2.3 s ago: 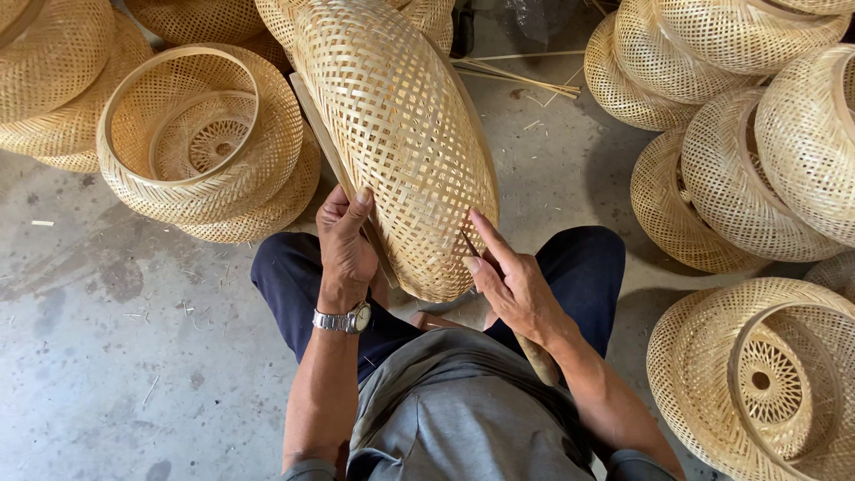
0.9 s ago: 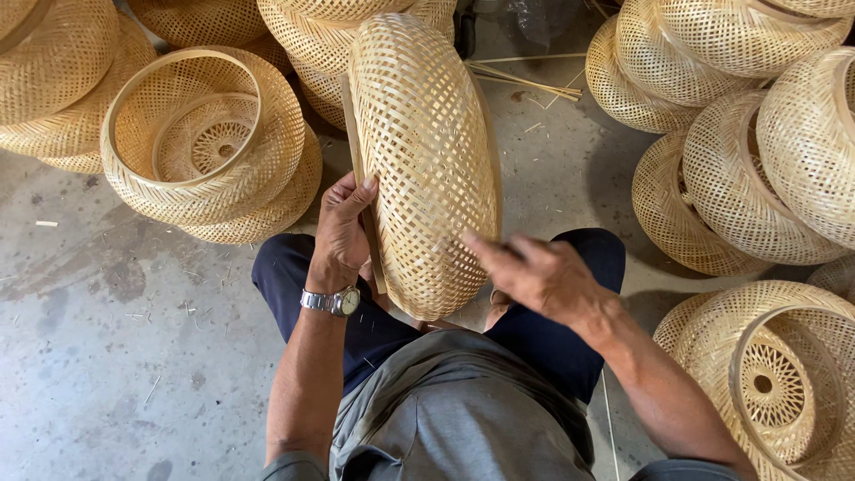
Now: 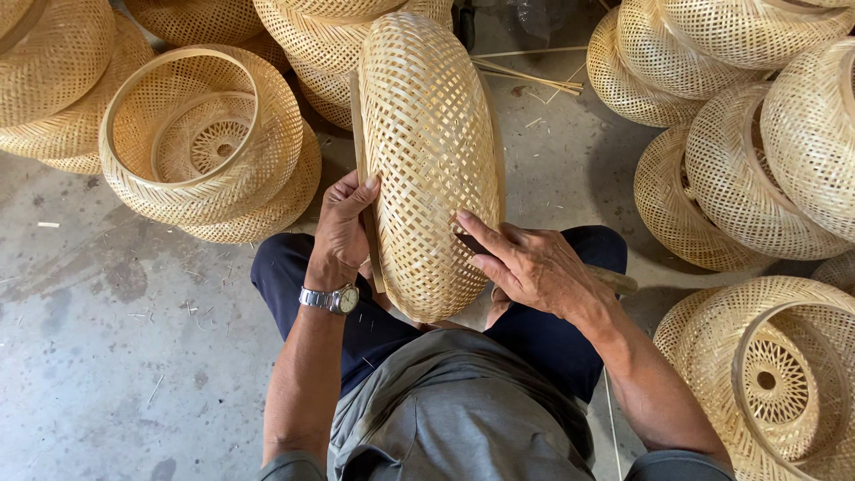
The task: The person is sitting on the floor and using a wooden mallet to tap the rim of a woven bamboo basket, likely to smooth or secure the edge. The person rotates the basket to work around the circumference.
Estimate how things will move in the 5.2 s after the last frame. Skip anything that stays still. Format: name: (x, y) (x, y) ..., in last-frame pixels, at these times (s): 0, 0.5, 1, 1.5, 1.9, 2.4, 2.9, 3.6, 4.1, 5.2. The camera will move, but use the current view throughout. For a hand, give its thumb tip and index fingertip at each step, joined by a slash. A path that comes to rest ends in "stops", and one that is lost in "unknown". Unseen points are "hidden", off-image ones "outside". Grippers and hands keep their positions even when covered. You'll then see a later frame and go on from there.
woven bamboo basket: (429, 166) (432, 167) (431, 169) (431, 174) (430, 183) (443, 199) (469, 201) (464, 149) (454, 166) (455, 178)
knife with wooden handle: (545, 265) (541, 266) (565, 259) (532, 259) (526, 253) (527, 243) (547, 236) (577, 226) (612, 215) (561, 285)
left hand: (373, 179)/(385, 169) (376, 180)/(388, 171) (371, 177)/(384, 169) (372, 178)/(384, 171) (369, 175)/(382, 172) (369, 199)/(395, 195) (402, 220)/(421, 222) (380, 209)/(401, 210) (370, 193)/(393, 196) (381, 190)/(401, 196)
right hand: (475, 264)/(463, 208) (474, 265)/(453, 219) (539, 187)/(540, 157) (507, 210)/(495, 213) (503, 209)/(494, 213) (507, 194)/(503, 198) (529, 184)/(528, 191) (558, 219)/(558, 164) (504, 240)/(474, 190) (485, 305)/(454, 284)

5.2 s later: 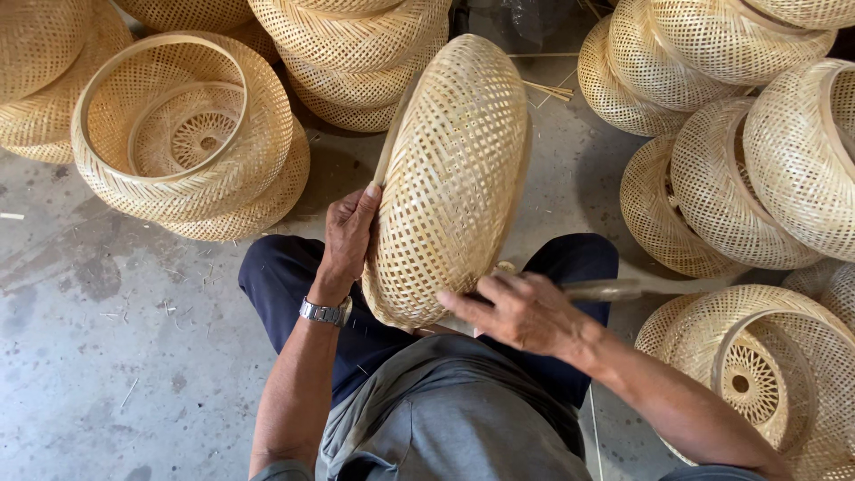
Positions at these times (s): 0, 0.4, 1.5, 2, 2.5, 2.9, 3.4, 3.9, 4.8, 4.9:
woven bamboo basket: (448, 180) (439, 162) (429, 159) (421, 154) (423, 155) (425, 157) (421, 168) (435, 172) stops
knife with wooden handle: (550, 291) (568, 273) hidden (550, 283) (565, 263) (571, 262) (549, 255) (550, 251) (555, 271) (557, 270)
left hand: (373, 190)/(393, 196) (348, 184)/(372, 192) (343, 186)/(366, 189) (343, 182)/(365, 183) (348, 182)/(372, 185) (354, 184)/(379, 189) (351, 186)/(376, 190) (363, 179)/(386, 195) (359, 175)/(380, 192) (357, 173)/(378, 192)
right hand: (475, 309)/(445, 288) (499, 246)/(506, 188) (496, 234)/(493, 195) (507, 223)/(507, 187) (471, 248)/(464, 181) (475, 245)/(469, 175) (474, 242)/(447, 208) (483, 256)/(456, 227) (490, 246)/(488, 195) (489, 243)/(490, 189)

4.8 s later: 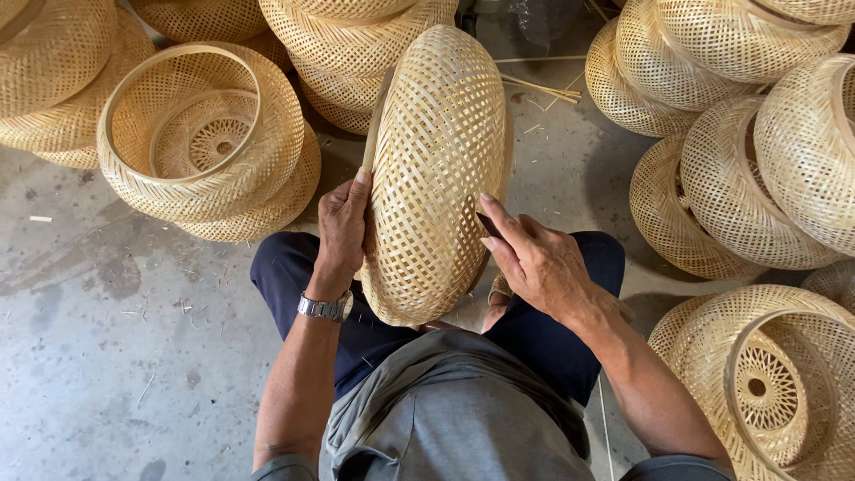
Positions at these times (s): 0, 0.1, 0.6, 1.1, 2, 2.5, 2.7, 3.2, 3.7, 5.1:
woven bamboo basket: (436, 174) (435, 173) (434, 173) (434, 173) (438, 190) (436, 172) (439, 174) (441, 182) (442, 191) (413, 157)
knife with wooden handle: (554, 267) (556, 266) (558, 263) (563, 255) (557, 258) (554, 259) (560, 246) (581, 242) (578, 253) (500, 297)
left hand: (360, 176)/(381, 192) (359, 174)/(380, 192) (357, 178)/(380, 184) (356, 176)/(380, 189) (376, 164)/(393, 181) (356, 174)/(378, 182) (359, 175)/(380, 181) (365, 177)/(386, 185) (366, 185)/(385, 198) (336, 202)/(359, 199)
right hand: (490, 243)/(486, 192) (488, 240)/(488, 186) (486, 236)/(492, 180) (488, 234)/(470, 195) (570, 205)/(578, 173) (507, 228)/(514, 181) (486, 241)/(487, 178) (495, 243)/(465, 214) (513, 253)/(497, 231) (456, 244)/(455, 206)

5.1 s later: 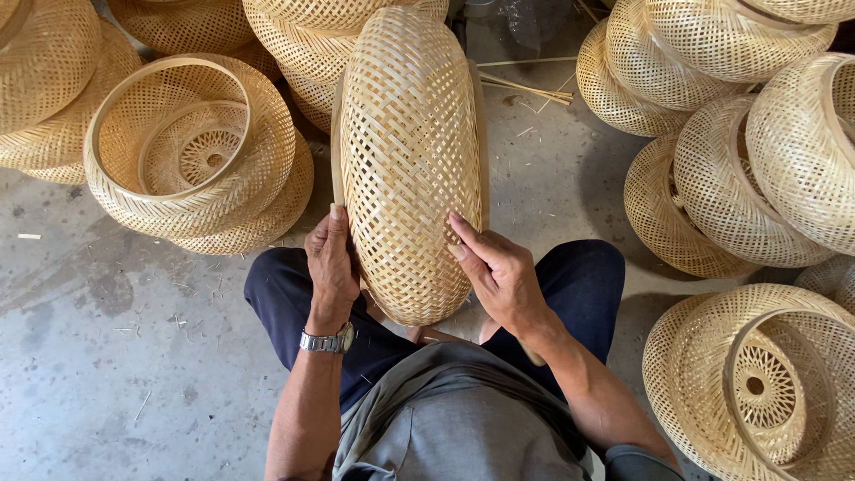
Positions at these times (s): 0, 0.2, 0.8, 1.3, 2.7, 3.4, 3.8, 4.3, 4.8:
woven bamboo basket: (410, 164) (404, 175) (401, 159) (407, 165) (429, 167) (420, 171) (416, 174) (410, 186) (402, 169)
knife with wooden handle: (501, 305) (539, 283) (534, 308) (531, 272) (538, 281) (508, 291) (508, 290) (523, 281) (501, 299)
left hand: (334, 212)/(357, 208) (327, 215)/(350, 212) (319, 217)/(345, 212) (327, 222)/(348, 219) (331, 205)/(358, 204) (346, 224)/(367, 221) (355, 235)/(373, 230) (350, 241)/(370, 237) (346, 246)/(368, 243)
right hand: (455, 252)/(453, 214) (497, 219)/(506, 184) (517, 243)/(508, 218) (458, 263)/(454, 207) (477, 256)/(482, 203) (464, 234)/(466, 193) (470, 228)/(471, 195) (513, 207)/(512, 180) (468, 244)/(479, 194)

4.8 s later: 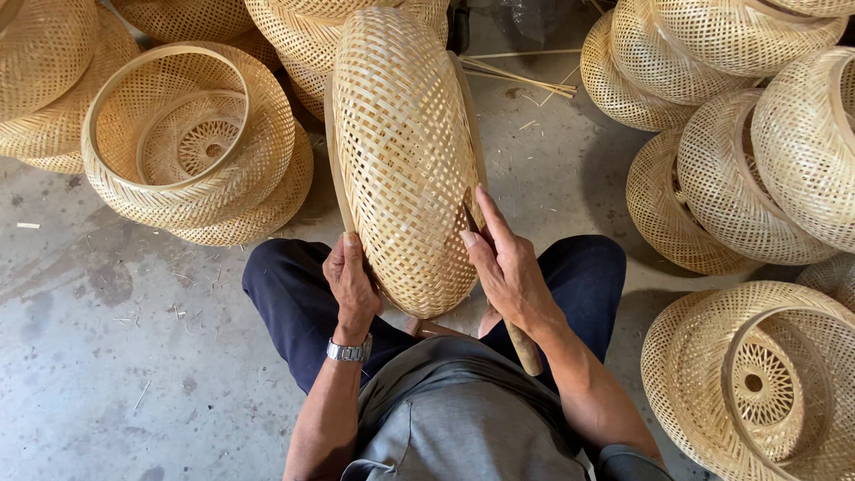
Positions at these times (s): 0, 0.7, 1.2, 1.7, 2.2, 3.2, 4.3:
woven bamboo basket: (405, 160) (405, 164) (408, 171) (407, 154) (422, 156) (413, 169) (426, 186)
knife with wooden handle: (502, 294) (499, 293) (500, 279) (540, 241) (564, 209) (527, 303) (516, 257)
left hand: (347, 237)/(369, 234) (353, 244)/(373, 245) (358, 242)/(378, 245) (320, 211)/(341, 207) (319, 185)/(344, 191) (327, 178)/(349, 185) (352, 163)/(368, 173)
right hand: (470, 238)/(482, 187) (468, 235)/(476, 189) (469, 235)/(473, 196) (469, 242)/(458, 181) (471, 232)/(433, 176) (467, 328)/(434, 308) (501, 206)/(492, 205)

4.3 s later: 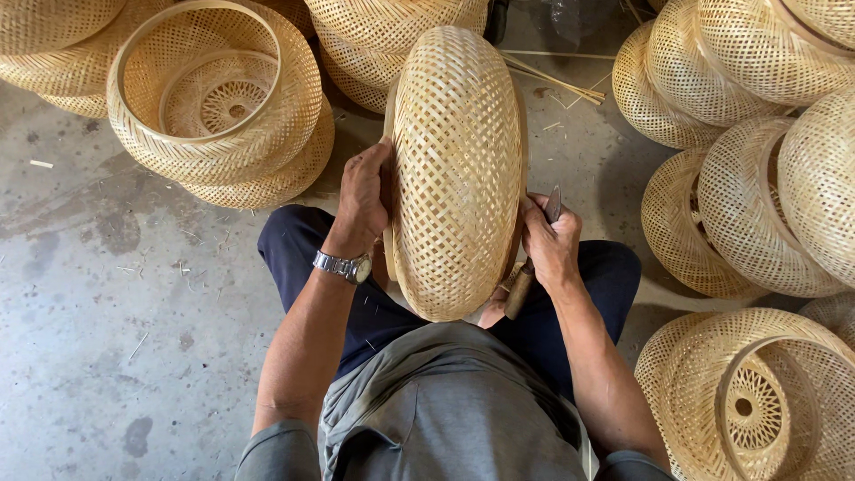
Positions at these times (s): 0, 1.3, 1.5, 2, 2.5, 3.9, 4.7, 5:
woven bamboo basket: (454, 172) (454, 150) (444, 150) (442, 153) (441, 157) (433, 171) (454, 186) (463, 176)
knife with wooden handle: (533, 254) (525, 299) (534, 273) (517, 253) (521, 254) (510, 264) (528, 233) (540, 233)
left hand: (385, 139)/(400, 151) (378, 168)/(398, 183) (367, 171)/(387, 181) (362, 174)/(382, 176) (363, 177)/(384, 177) (355, 155)/(373, 160) (385, 201)/(403, 200) (391, 186)/(407, 184)
right hand: (526, 202)/(516, 200) (552, 247)/(527, 241) (514, 235)/(521, 206) (468, 225)/(485, 171) (482, 208)/(482, 172) (487, 218)/(489, 218) (516, 180)/(513, 182) (529, 180)/(525, 181)

